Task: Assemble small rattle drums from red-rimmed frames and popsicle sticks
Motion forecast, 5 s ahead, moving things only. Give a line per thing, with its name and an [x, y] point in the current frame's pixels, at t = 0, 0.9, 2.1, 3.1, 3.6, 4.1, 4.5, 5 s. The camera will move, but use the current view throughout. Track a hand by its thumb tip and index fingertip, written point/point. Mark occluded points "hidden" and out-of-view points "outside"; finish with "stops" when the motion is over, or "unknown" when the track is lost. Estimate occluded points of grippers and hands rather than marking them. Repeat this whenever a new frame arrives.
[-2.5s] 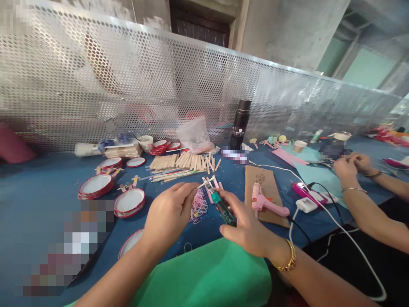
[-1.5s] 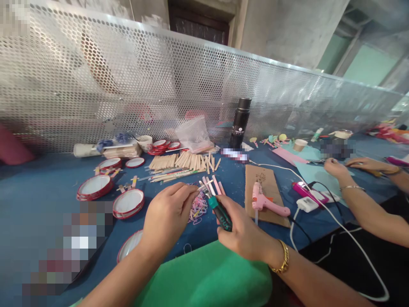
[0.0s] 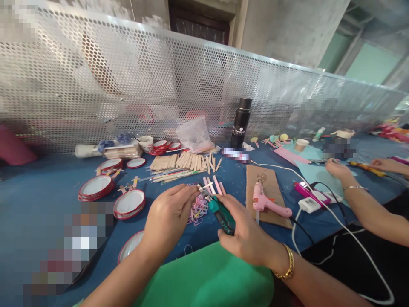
green-handled cutting pliers: [220, 212] [224, 169] [232, 176] stops
long thin wooden stick: [199, 190] [192, 183] [137, 214] [187, 197] [187, 197] [187, 197] [187, 197] [170, 196]
short wooden stick piece: [209, 185] [196, 176] hidden [202, 177] [204, 181] [199, 184] [178, 180] [152, 169]
left hand: [195, 194]/[200, 193] [188, 185]/[192, 190] [187, 198]/[190, 204] [181, 183]/[185, 168] [160, 189]/[162, 185] [199, 195]/[205, 189] [179, 187]/[179, 176] [154, 177]/[154, 166]
right hand: [223, 231]/[213, 198] [223, 179]/[225, 166] [202, 197]/[200, 202] [207, 180]/[199, 177] [203, 185]/[202, 180] [198, 189]/[200, 180] [196, 184]/[196, 186] [193, 190]/[195, 193]

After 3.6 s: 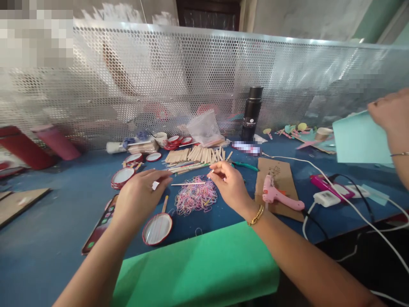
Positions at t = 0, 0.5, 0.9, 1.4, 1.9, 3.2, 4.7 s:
long thin wooden stick: [189, 183] [189, 183] [189, 183] [180, 184] [183, 174] stops
short wooden stick piece: [212, 171] [206, 174] [186, 170] [164, 160] [181, 167] [204, 176] [209, 184]
pink hot glue gun: [275, 194] [275, 194] [275, 194] [275, 194] [275, 194] [270, 194] [248, 201]
left hand: [172, 178]/[174, 175] [206, 184]/[212, 179] [187, 176]/[188, 167] [165, 167]/[165, 157] [180, 174]/[180, 165] [200, 182]/[210, 177] [204, 189]/[215, 183]
right hand: [210, 175]/[210, 171] [205, 179]/[207, 171] [203, 174]/[204, 176] [202, 180]/[205, 183] [214, 184]/[213, 178] [279, 200]/[252, 197] [254, 210]/[240, 221]

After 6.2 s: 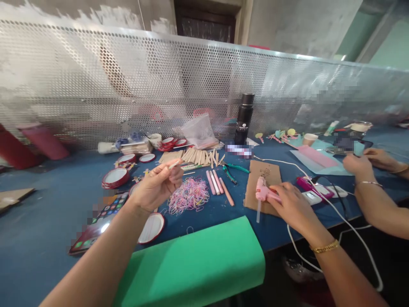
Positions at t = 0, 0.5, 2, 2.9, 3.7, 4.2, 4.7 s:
short wooden stick piece: [174, 163] [148, 168] [181, 186] [182, 185] [186, 181] [195, 173] [158, 155]
red-rimmed drum with stick handle: [151, 229] [151, 229] [192, 223] [191, 222] [195, 214] [201, 206] [169, 179]
left hand: [173, 170]/[179, 166] [143, 176]/[155, 168] [176, 190]/[184, 184] [177, 190]/[186, 183] [177, 179]/[184, 180] [197, 208]/[200, 203] [168, 180]/[168, 177]
right hand: [271, 196]/[272, 190] [155, 251]/[172, 222] [194, 239]/[190, 204] [193, 237]/[188, 205] [199, 227]/[193, 197] [202, 216]/[206, 189] [204, 220]/[209, 190]

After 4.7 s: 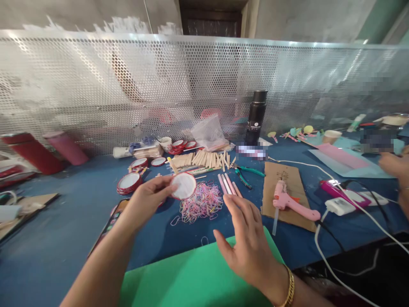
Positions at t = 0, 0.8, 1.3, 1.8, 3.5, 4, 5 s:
red-rimmed drum with stick handle: [183, 186] [152, 193] stops
small red-rimmed drum frame: [158, 161] [158, 161] [158, 161] [158, 161] hidden [224, 182] [188, 178]
left hand: [180, 186]/[180, 182] [150, 189]/[151, 188] unknown
right hand: [220, 230]/[225, 198] [222, 230]/[222, 202] [221, 231]/[221, 202] [220, 234]/[218, 205] [216, 242]/[210, 222] [226, 181]/[223, 172] [211, 188]/[209, 192]

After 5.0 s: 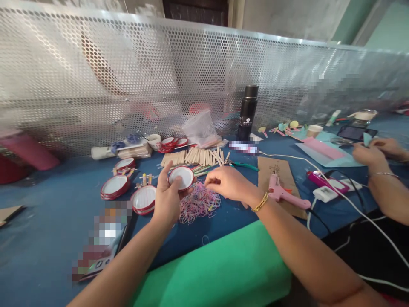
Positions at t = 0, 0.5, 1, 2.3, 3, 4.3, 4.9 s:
small red-rimmed drum frame: [181, 178] [180, 178] [188, 173] [199, 165] [198, 176] [190, 174] [189, 175]
left hand: [183, 176]/[174, 162] [182, 175]/[174, 161] [190, 168]/[184, 157] [201, 171]/[203, 173] [201, 173]/[197, 164] [193, 169]/[188, 168] [188, 173]/[194, 173]
right hand: [209, 187]/[207, 191] [206, 237]/[208, 241] [205, 176]/[201, 172] [213, 164]/[201, 160] [199, 198]/[203, 162] [208, 175]/[207, 174] [212, 184]/[211, 187]

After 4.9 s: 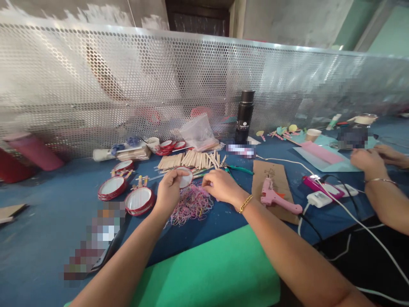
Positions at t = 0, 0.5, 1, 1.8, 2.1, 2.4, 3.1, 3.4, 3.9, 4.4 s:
small red-rimmed drum frame: [183, 177] [190, 175] [188, 175] [191, 174] [191, 174] [187, 174] [190, 179] [196, 184] [196, 183] [184, 175]
left hand: [182, 176]/[188, 176] [196, 182]/[199, 180] [190, 178]/[192, 183] [196, 179]/[197, 182] [195, 179]/[196, 184] [190, 179]/[190, 183] [193, 179]/[188, 166] [199, 180]/[196, 177] [198, 180]/[195, 177] [186, 171]/[185, 170]
right hand: [206, 187]/[204, 190] [207, 182]/[204, 185] [207, 188]/[206, 190] [201, 179]/[201, 182] [199, 180]/[200, 183] [198, 183]/[200, 187] [196, 201]/[197, 162] [194, 204]/[194, 170] [194, 203]/[194, 169] [192, 183]/[195, 177]

